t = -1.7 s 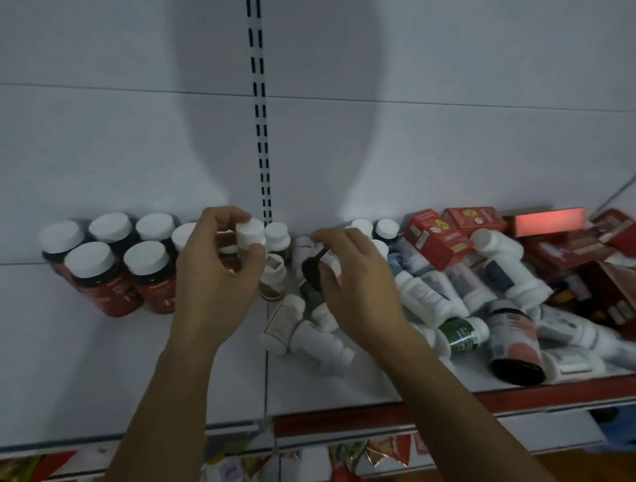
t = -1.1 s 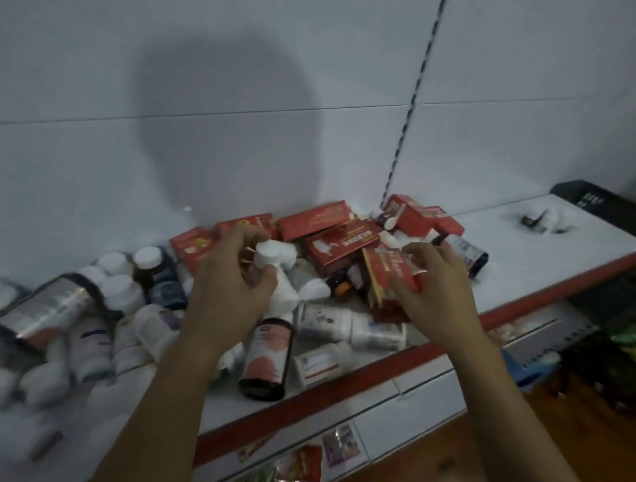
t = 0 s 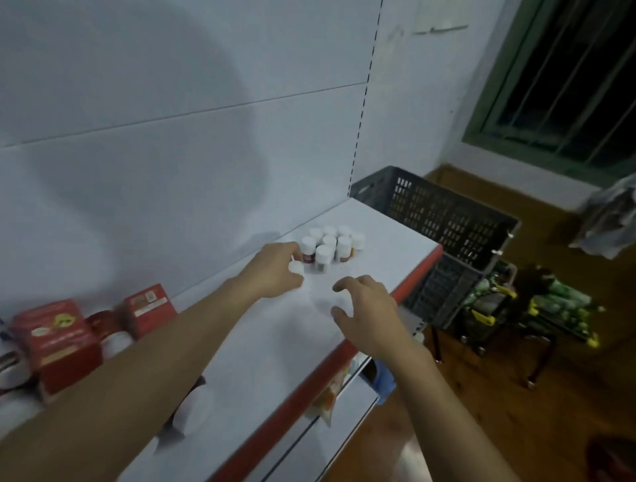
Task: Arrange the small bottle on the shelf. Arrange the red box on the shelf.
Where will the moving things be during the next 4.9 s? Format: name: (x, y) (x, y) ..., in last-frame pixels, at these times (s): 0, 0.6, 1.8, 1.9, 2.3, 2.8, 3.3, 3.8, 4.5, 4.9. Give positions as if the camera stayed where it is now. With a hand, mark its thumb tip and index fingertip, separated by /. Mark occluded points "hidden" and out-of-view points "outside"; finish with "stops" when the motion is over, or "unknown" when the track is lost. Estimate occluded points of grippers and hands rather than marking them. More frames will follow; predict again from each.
small red cartoon box: (58, 343) (58, 343) outside hidden hidden hidden hidden hidden hidden hidden
small red cartoon box: (150, 310) (150, 310) (23, 343) outside hidden hidden hidden hidden hidden hidden
left hand: (299, 280)/(299, 265) (112, 295)/(76, 274) unknown
right hand: (333, 306)/(335, 286) (176, 294)/(170, 267) outside outside unknown

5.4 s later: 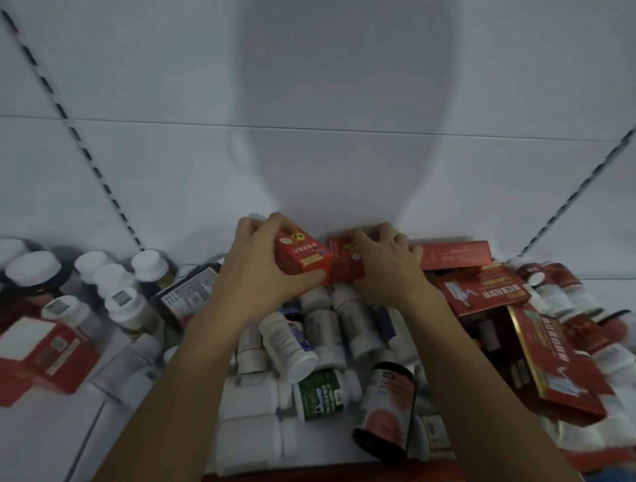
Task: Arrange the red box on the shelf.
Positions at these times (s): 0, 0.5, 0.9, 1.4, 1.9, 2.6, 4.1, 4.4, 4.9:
small red cartoon box: (12, 381) (12, 381) (12, 381) (12, 381) (20, 335) outside (7, 349) (3, 350) (13, 318)
small red cartoon box: (52, 354) (52, 354) (52, 354) (52, 354) (60, 327) (75, 266) (62, 337) (57, 339) (68, 328)
small red cartoon box: (302, 254) (88, 229) outside outside outside outside outside outside outside
small red cartoon box: (346, 258) (285, 228) outside outside outside outside outside (8, 410) (36, 390)
left hand: (323, 279)/(300, 231) (85, 210)/(104, 206) outside outside outside outside outside outside outside
right hand: (347, 276)/(348, 235) (275, 253)/(293, 203) outside outside outside/(52, 321) (1, 299)/(58, 251) outside/(7, 331) outside outside/(24, 317)

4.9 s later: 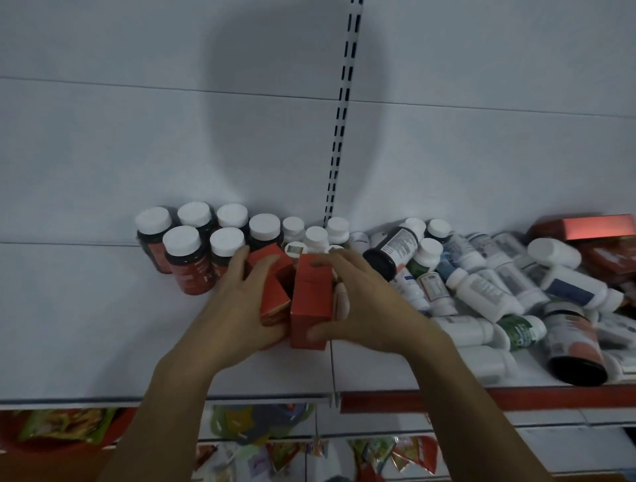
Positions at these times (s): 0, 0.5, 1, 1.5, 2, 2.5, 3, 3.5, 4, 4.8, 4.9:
small red cartoon box: (273, 300) (264, 313) stops
large dark bottle with pink label: (395, 248) (395, 248) (403, 242) (508, 228) (542, 212) (486, 203) (194, 248) (91, 295) (137, 246) stops
large dark bottle with pink label: (571, 343) (571, 343) (571, 343) (562, 350) (565, 327) (584, 228) (360, 180) (181, 295) (189, 287) hidden hidden
left hand: (292, 331)/(285, 256) (363, 257)/(349, 210) (423, 254)/(404, 221) (523, 233)/(506, 201) (567, 210)/(528, 178) (508, 198)/(467, 166) (223, 223)/(104, 200) (120, 284)/(62, 255) (137, 284)/(93, 228) (399, 224)/(394, 191) (442, 228)/(437, 196)
right hand: (308, 338)/(310, 257) (444, 303)/(450, 252) (536, 241)/(543, 203) (585, 329)/(542, 310) (597, 332)/(576, 289) (591, 216)/(599, 187) (359, 158)/(360, 111) (172, 295)/(146, 249) (166, 290)/(158, 226) (490, 248)/(475, 224) (533, 256)/(512, 231)

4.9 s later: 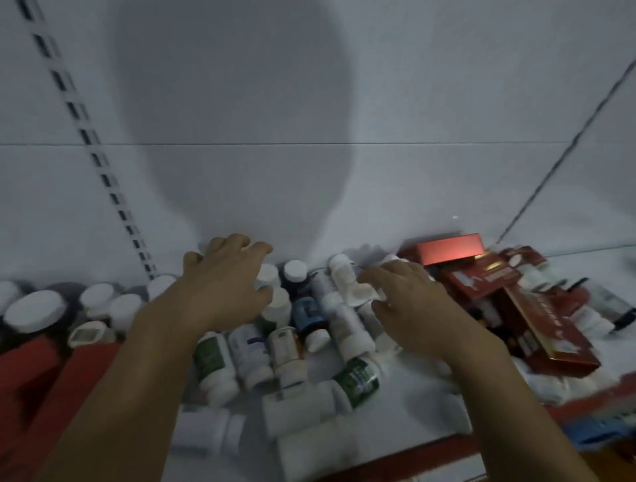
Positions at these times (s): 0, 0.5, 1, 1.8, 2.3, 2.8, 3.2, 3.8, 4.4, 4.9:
long dark red box: (445, 249) (445, 249) (457, 247) (322, 257) outside outside outside outside stops
long dark red box: (545, 330) (545, 330) (555, 327) (440, 239) (24, 340) outside outside outside stops
long dark red box: (479, 275) (479, 275) (479, 275) (479, 275) (479, 275) (479, 275) (479, 275) (479, 275) (479, 275) (493, 280)
left hand: (272, 281)/(272, 241) (434, 289)/(437, 240) (453, 266)/(458, 232) (328, 252)/(309, 193) unknown
right hand: (375, 301)/(356, 272) (527, 280)/(519, 269) (546, 298)/(547, 273) (424, 230)/(420, 189) outside outside outside (190, 315)/(208, 281) (538, 322)/(538, 298) (555, 327)/(552, 303)

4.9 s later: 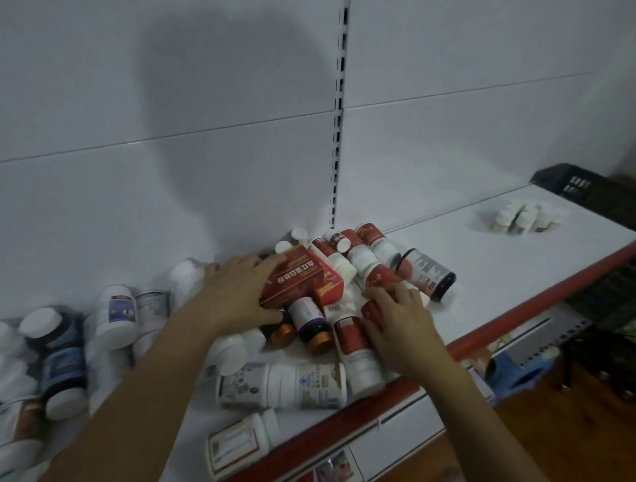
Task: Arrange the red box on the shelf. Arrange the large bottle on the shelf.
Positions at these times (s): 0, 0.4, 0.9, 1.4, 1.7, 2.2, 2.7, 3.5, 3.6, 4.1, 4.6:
long dark red box: (296, 278) (238, 248) (119, 283) outside hidden hidden hidden hidden hidden hidden hidden
small red cartoon box: (329, 283) (315, 273) (294, 248) outside outside outside outside hidden hidden hidden hidden
small white bottle: hidden hidden hidden hidden hidden hidden hidden (317, 303) (317, 303) (317, 303) (345, 298)
left hand: (289, 312)/(287, 249) (251, 280)/(220, 226) (128, 304)/(85, 268) unknown
right hand: (362, 316)/(365, 289) (322, 284)/(332, 259) (283, 257)/(294, 225) outside unknown

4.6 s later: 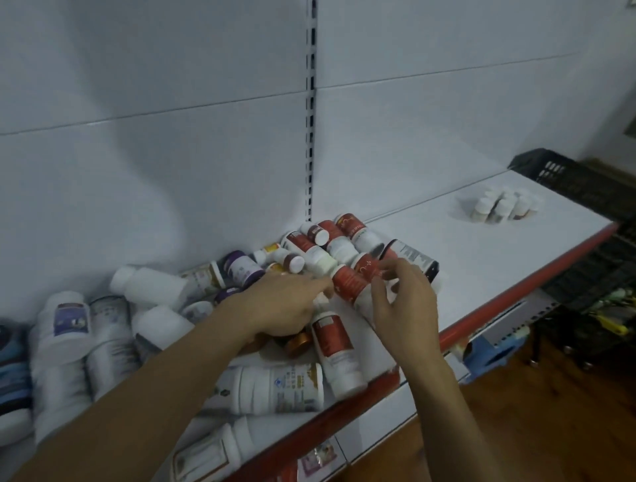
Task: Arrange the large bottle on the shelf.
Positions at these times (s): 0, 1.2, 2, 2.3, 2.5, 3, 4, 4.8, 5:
small white bottle: (320, 299) (374, 207) (469, 204) stops
small white bottle with red label: (392, 289) (436, 197) (522, 218) stops
small white bottle with yellow label: (279, 275) (279, 275) (279, 275) (279, 275) (279, 275) (279, 275) (263, 251) (460, 194) (466, 207)
small white bottle with yellow label: (268, 253) (268, 253) (268, 253) (268, 253) (268, 253) (268, 253) (322, 206) (536, 156) (533, 166)
left hand: (315, 306)/(333, 293) (374, 220)/(378, 199) (467, 219)/(459, 185) (415, 205)/(408, 186) (353, 214)/(343, 191) (267, 274)/(252, 258) (283, 260)/(256, 241) (467, 185)/(464, 196) (474, 198)/(467, 210)
right hand: (375, 277)/(378, 265) (432, 206)/(441, 177) (523, 222)/(534, 197) (485, 201)/(487, 181) (424, 210)/(418, 192) (292, 250)/(280, 238) (321, 218)/(312, 195) (528, 160)/(530, 150) (526, 171)/(525, 163)

